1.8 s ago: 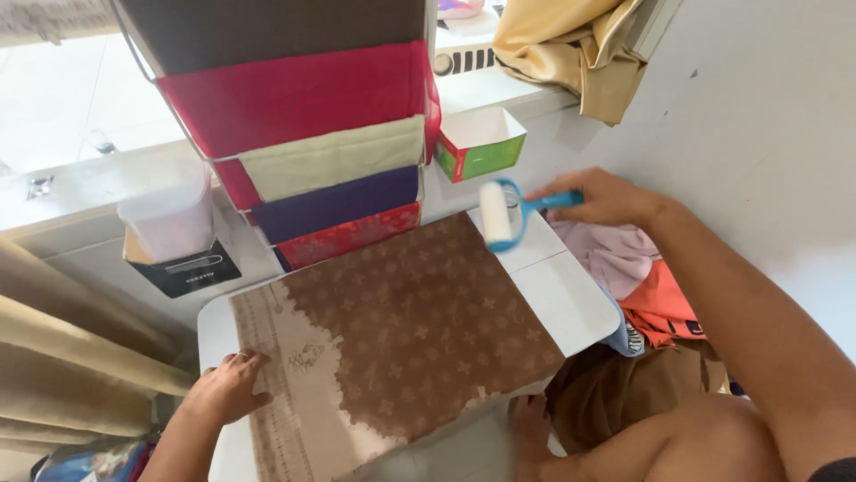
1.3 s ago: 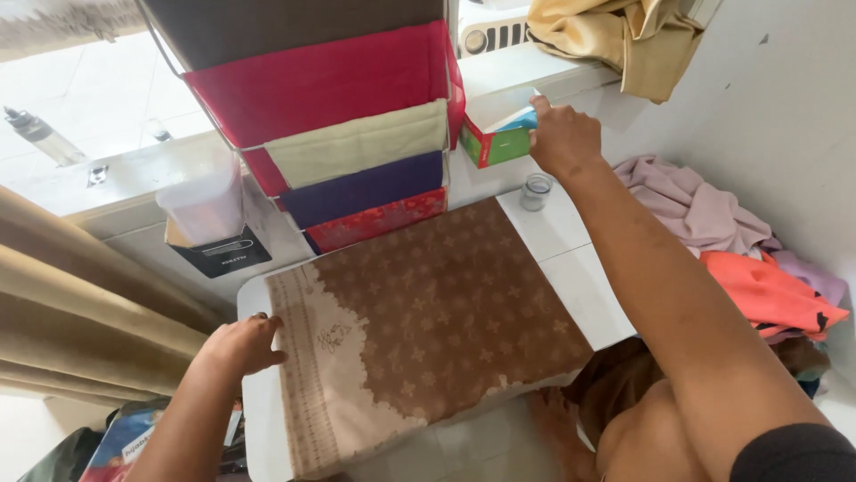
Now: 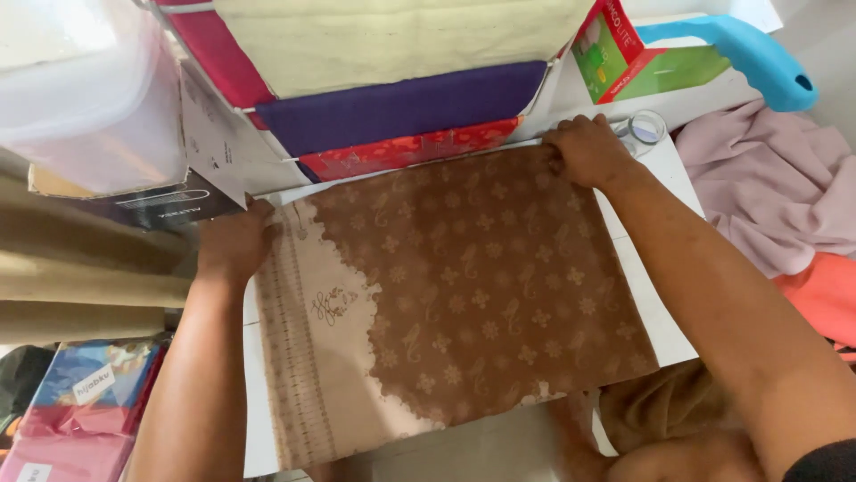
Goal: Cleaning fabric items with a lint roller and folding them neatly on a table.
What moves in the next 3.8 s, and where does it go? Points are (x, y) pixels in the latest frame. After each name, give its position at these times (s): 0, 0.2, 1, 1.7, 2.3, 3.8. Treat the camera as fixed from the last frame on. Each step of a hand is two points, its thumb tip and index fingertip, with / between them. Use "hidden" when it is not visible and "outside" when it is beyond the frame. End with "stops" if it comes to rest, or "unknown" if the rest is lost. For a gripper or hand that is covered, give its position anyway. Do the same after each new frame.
brown and beige patterned scarf: (448, 297) (445, 305) (449, 337) (449, 357) (451, 329) (442, 297)
left hand: (266, 231)/(269, 210) (261, 241)/(262, 224) (270, 393)/(272, 389) (317, 366)/(322, 350) (365, 312)/(359, 255) (349, 272)/(330, 214)
right hand: (557, 166)/(553, 145) (567, 170)/(566, 159) (633, 307)/(615, 299) (547, 333)/(552, 296) (518, 287)/(515, 218) (513, 227)/(511, 165)

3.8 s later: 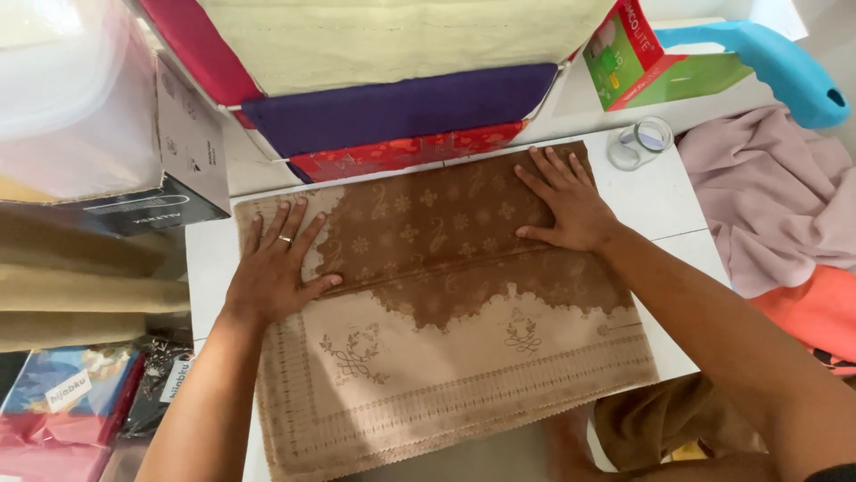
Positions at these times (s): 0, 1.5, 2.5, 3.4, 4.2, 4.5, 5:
blue lint roller: (738, 43) (490, 325) (393, 323) (330, 341) (634, 303) (472, 369) (295, 429)
brown and beige patterned scarf: (439, 305) (437, 335) (435, 310) (431, 308) (438, 305) (439, 315) (442, 316)
left hand: (341, 277)/(322, 216) (267, 391)/(278, 344) (222, 353)/(219, 325) (271, 383)/(255, 339) (269, 377)/(274, 323) (259, 365)/(262, 334) (260, 396)/(265, 367)
right hand: (514, 234)/(514, 168) (539, 350)/(517, 318) (432, 331)/(401, 318) (372, 361)/(344, 345) (701, 327)/(653, 304) (518, 390)/(484, 372) (346, 448)/(306, 426)

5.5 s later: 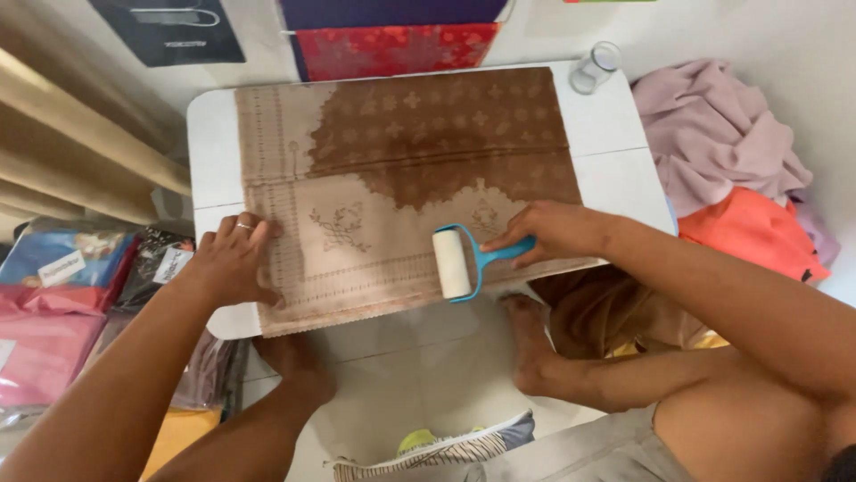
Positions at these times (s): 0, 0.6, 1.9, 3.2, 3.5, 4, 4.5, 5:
blue lint roller: (469, 260) (599, 220) (449, 196) (576, 184) (554, 198) (387, 252) (288, 264) (451, 249)
left hand: (273, 302)/(266, 235) (272, 289)/(271, 241) (240, 255)/(243, 244) (251, 270)/(249, 233) (243, 268)/(246, 234) (233, 259)/(236, 233) (249, 275)/(244, 229) (261, 292)/(253, 229)
right hand: (514, 269)/(487, 251) (638, 232)/(622, 215) (476, 192)/(459, 184) (615, 189)/(588, 177) (594, 201)/(571, 191) (420, 259)/(397, 249) (319, 272)/(290, 262) (492, 262)/(465, 245)

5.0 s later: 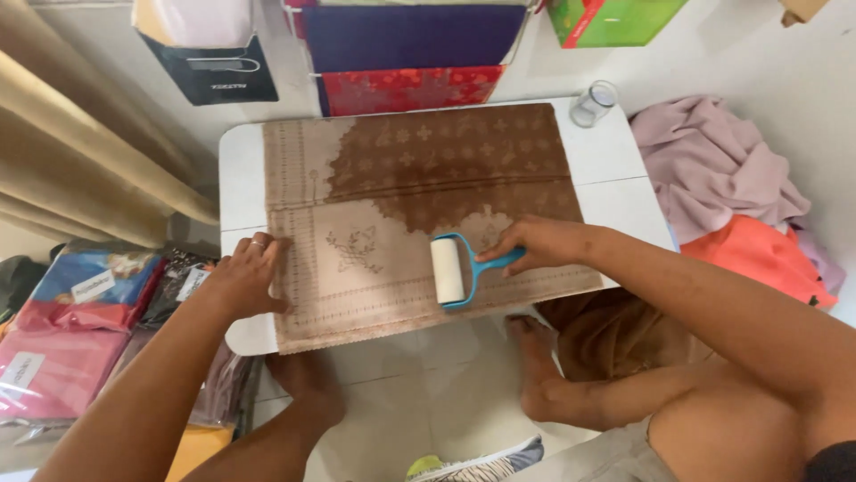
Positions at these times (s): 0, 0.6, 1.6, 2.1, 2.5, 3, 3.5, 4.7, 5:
blue lint roller: (465, 268) (595, 250) (351, 290) outside outside (632, 19) stops
brown and beige patterned scarf: (425, 222) (417, 221) (434, 229) (434, 229) (434, 229) (426, 231) (432, 254) (444, 217) (446, 217)
left hand: (285, 309)/(278, 249) (269, 316)/(283, 242) (241, 283)/(250, 265) (266, 275)/(270, 242) (320, 314)/(339, 281) (319, 354)/(330, 319) (306, 375)/(310, 371) (303, 169)/(300, 172) (298, 177)/(273, 162)
right hand: (507, 279)/(480, 263) (644, 255)/(608, 241) (412, 280)/(372, 273) outside (661, 22)/outside (588, 312)/(563, 274) (606, 325)/(589, 319) (573, 159)/(572, 165) (573, 160)/(576, 157)

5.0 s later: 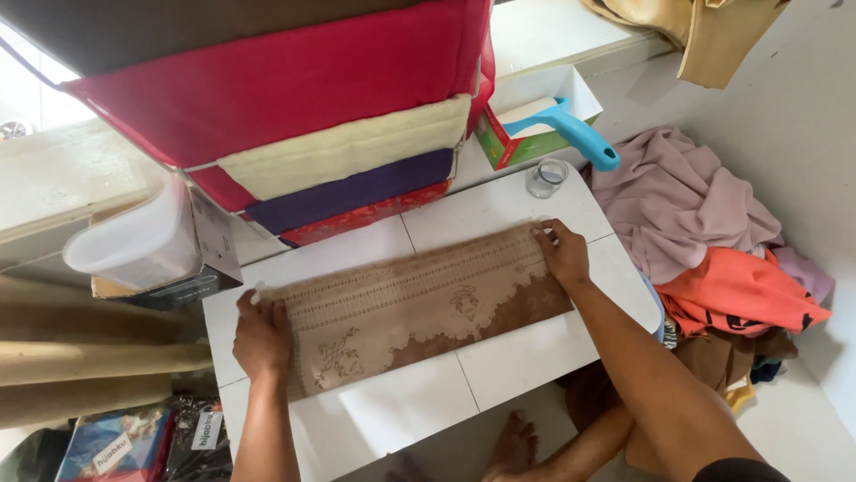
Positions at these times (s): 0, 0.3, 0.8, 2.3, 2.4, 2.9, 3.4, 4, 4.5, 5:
blue lint roller: (554, 119) (554, 119) (554, 119) (549, 274) (545, 275) (524, 276) (351, 347) (285, 366) (473, 299) (467, 335)
brown and beige patterned scarf: (425, 308) (416, 310) (417, 352) (416, 360) (418, 358) (414, 356) (423, 351) (423, 345) (423, 344) (411, 345)
left hand: (275, 306)/(249, 296) (348, 329)/(335, 303) (361, 401)/(335, 356) (342, 405)/(309, 368) (343, 402)/(310, 365) (325, 396)/(291, 367) (259, 418)/(229, 399) (266, 417)/(255, 388) (304, 406)/(291, 386) (304, 432)/(316, 402)
right hand: (539, 231)/(541, 226) (499, 277)/(505, 245) (497, 339)/(490, 285) (587, 277)/(556, 268) (581, 276)/(554, 269) (560, 274)/(534, 267) (378, 343)/(347, 341) (311, 370)/(288, 363) (501, 302)/(475, 294) (513, 340)/(484, 328)

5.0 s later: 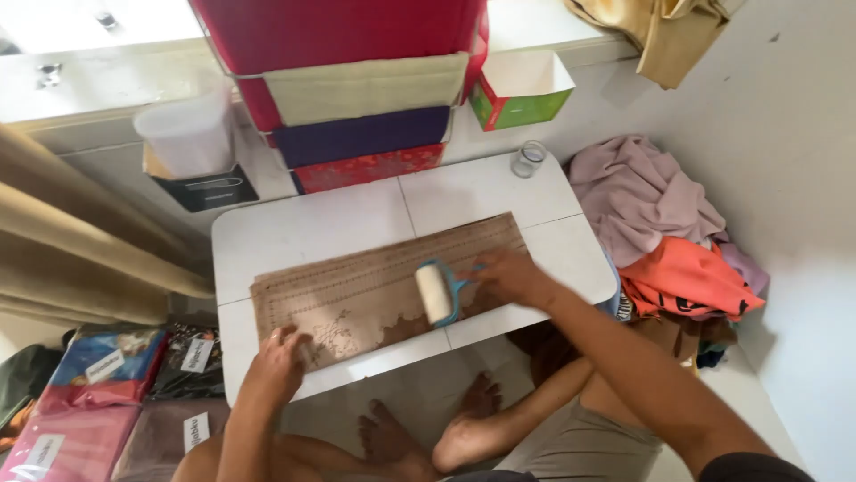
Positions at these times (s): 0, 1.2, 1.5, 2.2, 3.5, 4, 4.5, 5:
blue lint roller: (447, 289) (290, 363) (291, 358) (485, 291) (551, 112) (534, 95) stops
brown and beige patterned scarf: (396, 295) (406, 298) (404, 293) (402, 297) (405, 293) (405, 293) (405, 310) (401, 272)
left hand: (292, 362)/(306, 337) (256, 367)/(264, 340) (258, 363)/(268, 336) (288, 368)/(282, 343) (311, 333)/(305, 312) (288, 322)/(282, 286) (294, 325)/(296, 282) (262, 302)/(260, 286)
right hand: (487, 289)/(463, 276) (318, 357)/(301, 359) (315, 355)/(305, 356) (525, 289)/(494, 280) (567, 154)/(573, 117) (516, 94)/(554, 48) (497, 254)/(483, 229) (537, 230)/(524, 216)

